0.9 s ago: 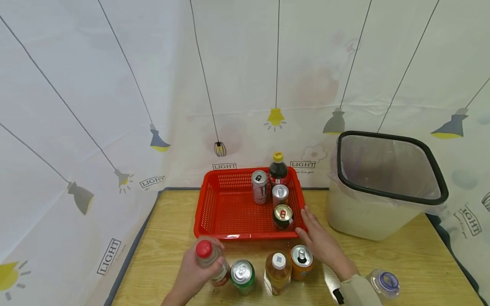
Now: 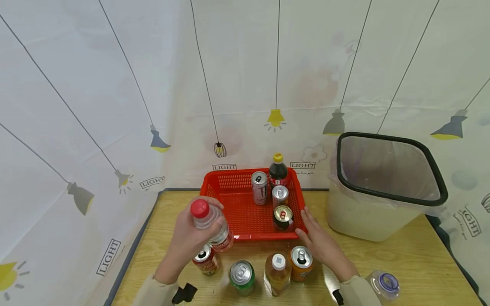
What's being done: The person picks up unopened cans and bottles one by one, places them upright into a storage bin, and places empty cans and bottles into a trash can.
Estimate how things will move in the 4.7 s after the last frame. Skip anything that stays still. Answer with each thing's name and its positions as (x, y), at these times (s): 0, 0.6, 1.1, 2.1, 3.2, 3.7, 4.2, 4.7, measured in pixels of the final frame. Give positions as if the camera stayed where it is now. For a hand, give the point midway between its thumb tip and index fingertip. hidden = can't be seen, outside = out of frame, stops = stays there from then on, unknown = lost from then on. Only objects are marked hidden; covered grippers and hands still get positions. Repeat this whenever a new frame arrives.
water bottle with red cap: (212, 227) (243, 195) (250, 194) (263, 195) stops
left hand: (224, 210) (253, 179) (258, 176) (268, 177) (269, 178) (266, 174) (260, 173) (259, 186)

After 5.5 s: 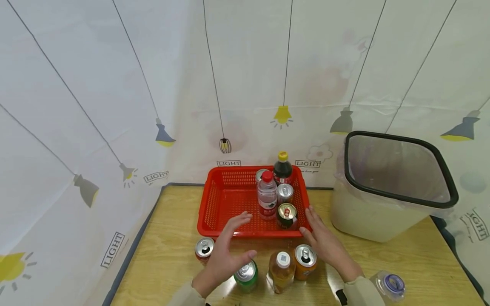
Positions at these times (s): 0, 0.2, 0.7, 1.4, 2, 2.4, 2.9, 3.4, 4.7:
green can: (247, 276) (247, 276) (247, 276) (247, 276) (246, 274) (246, 273) (243, 264) (246, 240) (263, 210)
left hand: (255, 230) (253, 238) (254, 256) (254, 261) (256, 266) (256, 265) (253, 256) (257, 232) (266, 201)

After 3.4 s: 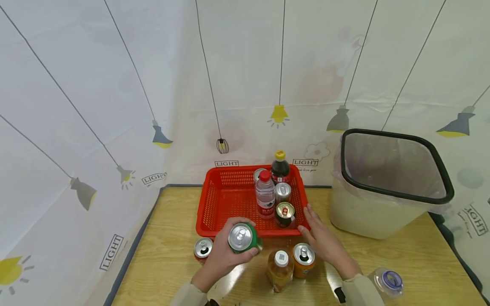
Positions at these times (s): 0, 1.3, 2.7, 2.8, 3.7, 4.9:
green can: (244, 240) (261, 209) (264, 215) stops
left hand: (255, 232) (264, 201) (263, 204) (260, 205) (266, 238) (289, 258)

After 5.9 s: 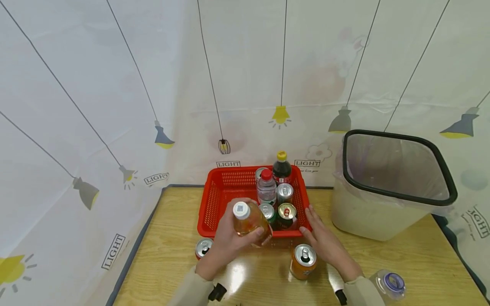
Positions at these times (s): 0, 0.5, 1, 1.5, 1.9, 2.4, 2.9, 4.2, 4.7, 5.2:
amber drink bottle with white cap: (252, 224) (242, 198) (238, 199) (241, 209) stops
left hand: (257, 212) (247, 186) (243, 188) (247, 201) (250, 204) (247, 199) (245, 204) (256, 234) (258, 235) (259, 236)

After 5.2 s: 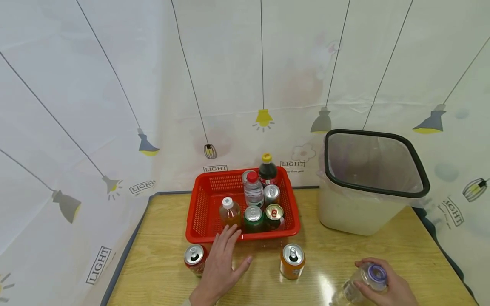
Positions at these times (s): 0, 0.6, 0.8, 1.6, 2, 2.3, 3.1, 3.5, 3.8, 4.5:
clear bottle with purple cap: (360, 286) (413, 235) (425, 198) (357, 164) hidden hidden hidden hidden hidden hidden
orange can: (292, 262) (292, 262) (292, 262) (292, 262) (292, 262) (292, 262) (292, 262) (293, 260) (294, 257) (326, 208)
left hand: (248, 238) (246, 239) (245, 241) (243, 245) (243, 246) (247, 246) (292, 252) (296, 251) (297, 249) (329, 204)
right hand: (351, 263) (403, 215) (429, 174) (352, 163) (363, 154) (398, 158) (398, 173) (398, 174) unknown

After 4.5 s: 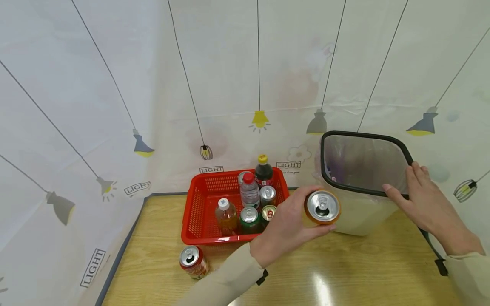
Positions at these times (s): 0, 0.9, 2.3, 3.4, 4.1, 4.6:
orange can: (321, 209) (357, 171) hidden hidden hidden hidden
left hand: (324, 205) (355, 169) (280, 233) (198, 239) (195, 247) (194, 248)

